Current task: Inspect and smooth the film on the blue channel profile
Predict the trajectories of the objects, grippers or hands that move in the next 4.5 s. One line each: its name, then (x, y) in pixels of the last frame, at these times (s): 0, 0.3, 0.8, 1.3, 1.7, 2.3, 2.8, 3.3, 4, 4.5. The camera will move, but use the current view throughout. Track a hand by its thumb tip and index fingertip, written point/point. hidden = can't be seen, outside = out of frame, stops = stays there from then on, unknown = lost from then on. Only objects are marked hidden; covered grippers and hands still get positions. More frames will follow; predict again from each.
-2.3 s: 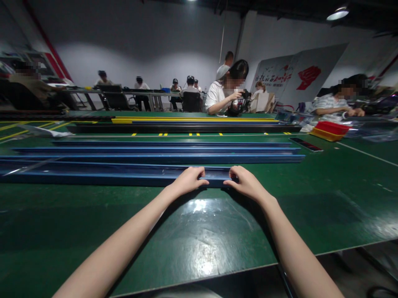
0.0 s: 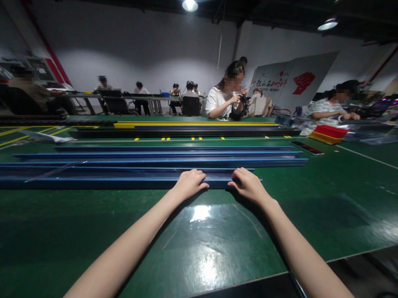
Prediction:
right hand: (229, 182)/(233, 182) (230, 181)/(233, 183) (223, 183)/(229, 181) (218, 173)/(224, 179) (221, 171)/(224, 178) (221, 172)/(223, 178) (223, 171)/(226, 177) (229, 170)/(231, 178) (228, 170)/(230, 178) (220, 171)/(222, 177)

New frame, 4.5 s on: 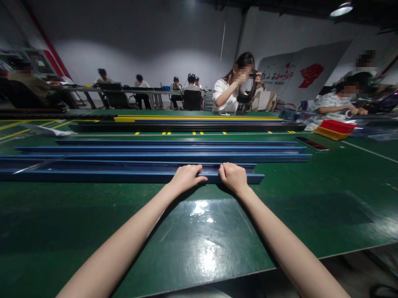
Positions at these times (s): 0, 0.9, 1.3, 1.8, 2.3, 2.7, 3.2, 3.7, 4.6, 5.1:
long blue channel profile with clear film: (126, 172) (126, 173) (126, 172) (126, 172) (126, 173) (126, 173) (129, 173) (135, 174) stops
right hand: (221, 166)/(223, 172) (222, 166)/(224, 172) (221, 167)/(222, 173) (221, 167)/(223, 173) (222, 166)/(224, 173) (223, 166)/(225, 173) (229, 165)/(232, 173) (240, 165)/(242, 173) (224, 165)/(226, 172) (224, 165)/(227, 172)

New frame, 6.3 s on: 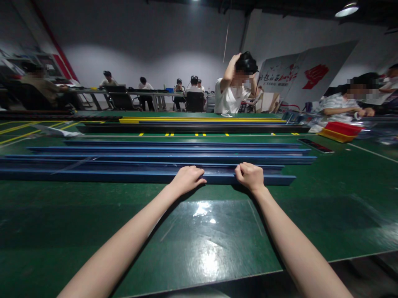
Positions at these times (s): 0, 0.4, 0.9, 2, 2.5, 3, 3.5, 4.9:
right hand: (238, 166)/(241, 175) (238, 166)/(241, 175) (238, 166)/(241, 175) (238, 166)/(241, 175) (235, 167)/(239, 174) (224, 171)/(228, 178) (221, 176)/(220, 176) (216, 179)/(223, 178)

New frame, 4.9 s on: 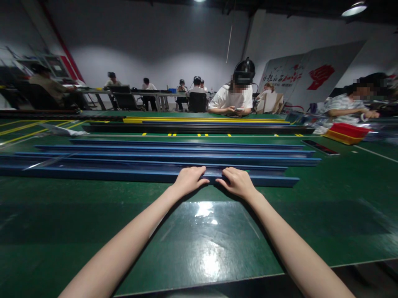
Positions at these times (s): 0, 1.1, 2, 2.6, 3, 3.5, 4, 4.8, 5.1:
long blue channel profile with clear film: (148, 172) (154, 172) (154, 173) (159, 173) stops
right hand: (217, 179)/(225, 179) (234, 177)/(241, 180) (223, 178)/(228, 180) (232, 178)/(238, 181) stops

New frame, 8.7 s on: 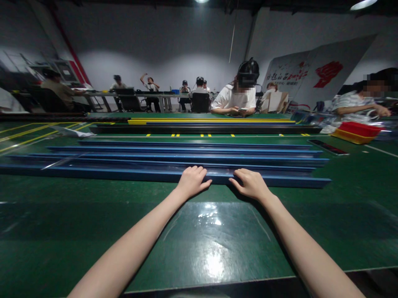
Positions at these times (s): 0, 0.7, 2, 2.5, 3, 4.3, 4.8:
long blue channel profile with clear film: (163, 173) (163, 173) (163, 174) (165, 174) (166, 173) (176, 174) (175, 174)
left hand: (211, 180)/(204, 177) (211, 180)/(204, 177) (210, 180)/(203, 177) (210, 181)/(203, 177) (207, 181)/(203, 178) (202, 180)/(201, 176) (202, 179)/(201, 176)
right hand: (231, 179)/(235, 180) (231, 179)/(235, 180) (231, 179)/(234, 179) (226, 178)/(231, 179) (217, 180)/(221, 178) (234, 177)/(239, 180) (221, 179)/(226, 178)

